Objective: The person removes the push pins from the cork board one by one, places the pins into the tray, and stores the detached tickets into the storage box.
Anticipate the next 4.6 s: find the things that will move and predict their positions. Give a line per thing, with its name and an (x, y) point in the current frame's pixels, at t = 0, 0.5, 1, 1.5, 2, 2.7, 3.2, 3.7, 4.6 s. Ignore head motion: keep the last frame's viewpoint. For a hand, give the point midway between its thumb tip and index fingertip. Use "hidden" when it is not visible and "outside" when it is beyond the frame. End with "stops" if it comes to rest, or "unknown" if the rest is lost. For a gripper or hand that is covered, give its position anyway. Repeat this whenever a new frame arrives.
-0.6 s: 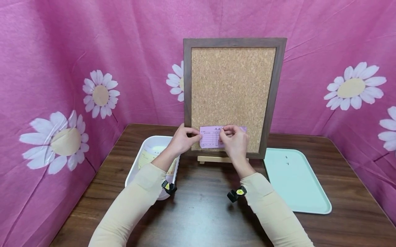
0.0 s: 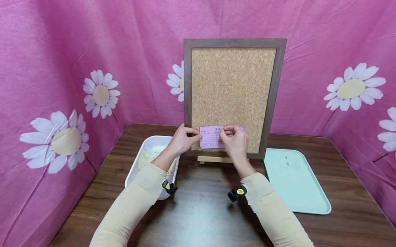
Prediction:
pink paper ticket: (223, 137) (223, 137) (223, 137) (223, 137) (222, 137) (217, 136) (211, 133) (205, 129) (196, 129)
small metal push pin: (223, 128) (223, 129) (223, 129) (223, 129) (224, 130) (226, 134) (229, 135) (234, 135) (245, 137)
left hand: (205, 136) (205, 136) (205, 136) (205, 136) (204, 135) (199, 134) (193, 132) (186, 130) (177, 128)
right hand: (227, 131) (227, 131) (227, 131) (227, 132) (229, 134) (231, 135) (235, 136) (240, 137) (251, 138)

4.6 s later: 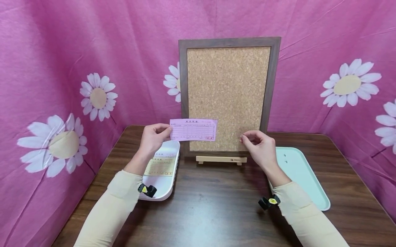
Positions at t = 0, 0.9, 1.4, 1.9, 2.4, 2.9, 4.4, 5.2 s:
pink paper ticket: (193, 130) (186, 132) (181, 133) (172, 139) (164, 142) (156, 146) (149, 166) (152, 174)
small metal push pin: (242, 136) (250, 135) (257, 138) (267, 142) (272, 146) (280, 151) (294, 171) (294, 173)
left hand: (174, 129) (167, 129) (162, 131) (151, 135) (143, 138) (135, 143) (132, 160) (133, 160)
right hand: (248, 136) (257, 137) (264, 139) (274, 143) (280, 147) (288, 153) (302, 175) (302, 175)

